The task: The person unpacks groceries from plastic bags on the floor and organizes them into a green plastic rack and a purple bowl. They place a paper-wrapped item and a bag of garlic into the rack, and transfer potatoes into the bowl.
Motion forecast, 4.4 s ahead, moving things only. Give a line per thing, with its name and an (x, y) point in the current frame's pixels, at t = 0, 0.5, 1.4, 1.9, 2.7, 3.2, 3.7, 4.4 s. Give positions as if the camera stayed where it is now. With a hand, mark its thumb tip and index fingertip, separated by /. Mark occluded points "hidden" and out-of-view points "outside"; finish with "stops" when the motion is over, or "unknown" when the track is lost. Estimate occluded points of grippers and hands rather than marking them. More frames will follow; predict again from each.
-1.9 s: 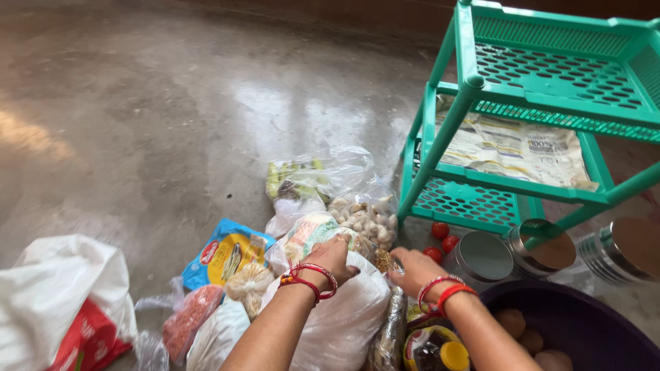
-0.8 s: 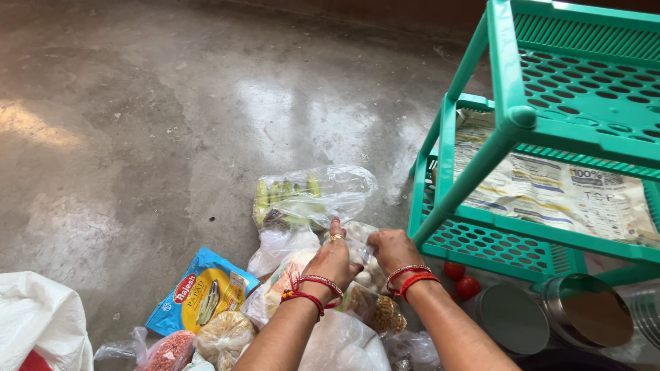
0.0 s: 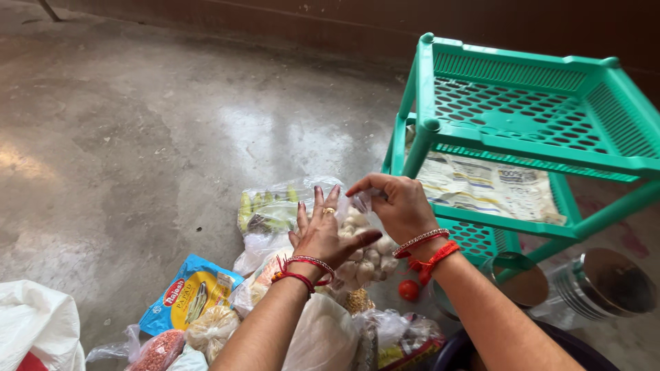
clear plastic garlic bag: (363, 243) (412, 248) (516, 205) (487, 202) (480, 189) (473, 179) stops
bunch of garlic bulbs: (365, 253) (418, 265) (543, 212) (505, 202) (498, 188) (495, 172) stops
left hand: (375, 238)/(337, 188) (395, 202)/(386, 209) (474, 170)/(469, 184) (449, 190)/(446, 198) (434, 157)/(443, 163) (483, 190)/(449, 175) (450, 165)/(430, 161) (449, 166)/(441, 163)
right hand: (373, 195)/(354, 190) (403, 207)/(395, 183) (592, 197)/(541, 181) (551, 187)/(540, 189) (533, 181)/(524, 181) (507, 182)/(514, 164) (518, 178)/(524, 163) (522, 175)/(517, 170)

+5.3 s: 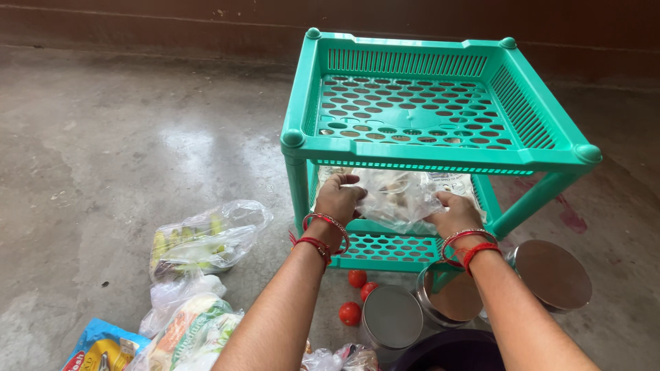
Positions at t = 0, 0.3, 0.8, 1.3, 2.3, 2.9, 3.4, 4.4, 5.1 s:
clear plastic garlic bag: (397, 198) (407, 192) (395, 193) (370, 190) (350, 255) (328, 320) stops
bunch of garlic bulbs: (392, 190) (393, 194) (379, 208) (379, 208) (379, 208) (379, 208) (374, 191) (385, 190) (383, 191)
left hand: (365, 190)/(358, 180) (395, 204)/(376, 196) (368, 187)/(359, 177) (365, 185)/(357, 168) (344, 257)/(336, 229) (362, 229)/(363, 216) (381, 211)/(373, 185) (376, 203)/(354, 174) (386, 218)/(378, 198)
right hand: (422, 215)/(434, 195) (460, 183)/(457, 174) (434, 194)/(434, 188) (406, 207)/(418, 178) (402, 246)/(398, 218) (395, 220)/(391, 195) (392, 211)/(388, 187) (394, 201)/(405, 178) (391, 228)/(388, 205)

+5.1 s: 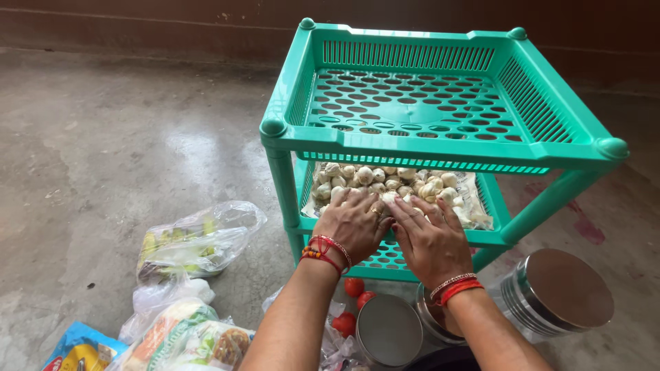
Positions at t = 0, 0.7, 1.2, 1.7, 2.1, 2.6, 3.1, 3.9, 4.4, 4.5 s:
clear plastic garlic bag: (335, 335) (335, 335) (283, 331) outside outside hidden hidden hidden hidden hidden
left hand: (390, 215)/(382, 194) (316, 317)/(324, 289) (271, 369)/(260, 295) outside/(124, 359) outside outside outside outside outside outside
right hand: (395, 225)/(391, 200) (335, 315)/(342, 292) (296, 338)/(285, 321) outside outside outside outside outside outside outside

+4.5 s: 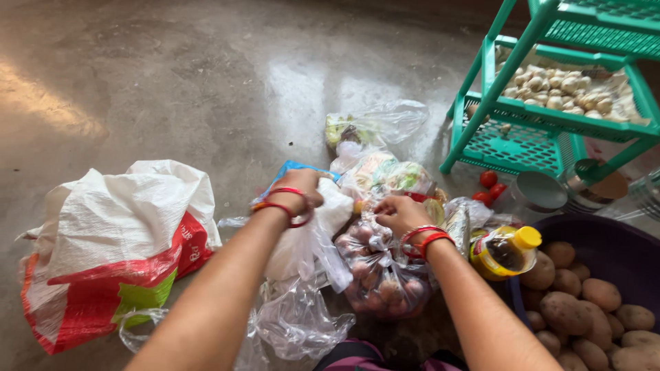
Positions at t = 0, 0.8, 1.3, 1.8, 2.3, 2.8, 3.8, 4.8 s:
filled white plastic bag: (304, 232) (298, 218) stops
clear bag of onions: (382, 270) (385, 274) (383, 275) (390, 274) (407, 263) (391, 239) (381, 227) (381, 227)
purple bowl of potatoes: (593, 297) (593, 297) (593, 297) (593, 297) (593, 297) (593, 297) (593, 297) (571, 309)
left hand: (314, 198)/(320, 181) (354, 257)/(335, 228) (392, 254)/(378, 242) (396, 233)/(381, 240) (411, 196)/(405, 204) (394, 194)/(386, 199) (595, 269)/(577, 257) (504, 274)/(491, 278)
right hand: (378, 220)/(377, 211) (386, 247)/(388, 248) (392, 236)/(393, 244) (407, 237)/(405, 242) (437, 196)/(426, 190) (452, 192)/(446, 189) (573, 260)/(577, 253) outside

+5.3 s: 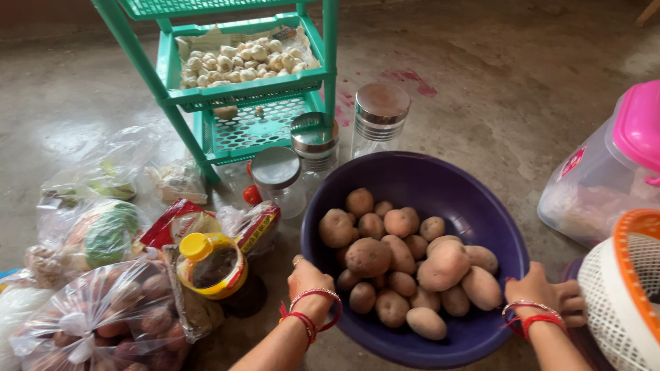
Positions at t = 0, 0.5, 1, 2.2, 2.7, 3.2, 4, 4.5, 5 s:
purple bowl of potatoes: (415, 258) (461, 236) (462, 220) (485, 135) (487, 132) (483, 119) stops
medium clear jar with steel lid: (315, 146) (315, 146) (315, 146) (315, 146) (315, 146) (323, 133) (383, 158) (475, 208) (498, 220)
left hand: (318, 278)/(303, 263) (370, 255)/(353, 235) (382, 247)/(354, 229) (435, 169)/(401, 157) (439, 168)/(405, 157) (371, 129)/(353, 112) (382, 155)/(353, 148) (481, 207)/(445, 189) (354, 160)/(329, 148)
right hand: (509, 278)/(533, 263) (543, 284)/(581, 283) (475, 282)/(491, 300) (514, 176)/(521, 193) (479, 183)/(483, 200) (408, 173)/(409, 177) (396, 153)/(398, 152) (496, 203)/(496, 201) (449, 172)/(460, 158)

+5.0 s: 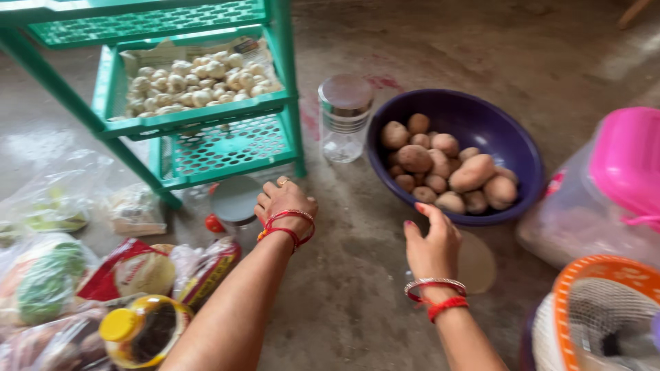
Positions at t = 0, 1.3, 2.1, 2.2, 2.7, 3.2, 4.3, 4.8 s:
small clear jar with steel lid: (238, 206) (349, 229) (379, 229) stops
tall clear jar with steel lid: (344, 116) (344, 116) (344, 116) (344, 116) (348, 111) (349, 120) (337, 160) (394, 334)
left hand: (310, 200)/(283, 185) (360, 246)/(329, 204) (374, 202)/(360, 183) (366, 181)/(351, 158) (347, 136)/(342, 103) (340, 130)/(322, 105) (318, 160)/(282, 142) (380, 323)/(349, 300)
right hand: (409, 221)/(421, 205) (360, 224)/(377, 214) (376, 191)/(385, 178) (369, 175)/(379, 161) (356, 136)/(367, 109) (364, 140)/(373, 146) (375, 141)/(385, 140) (445, 293)/(447, 290)

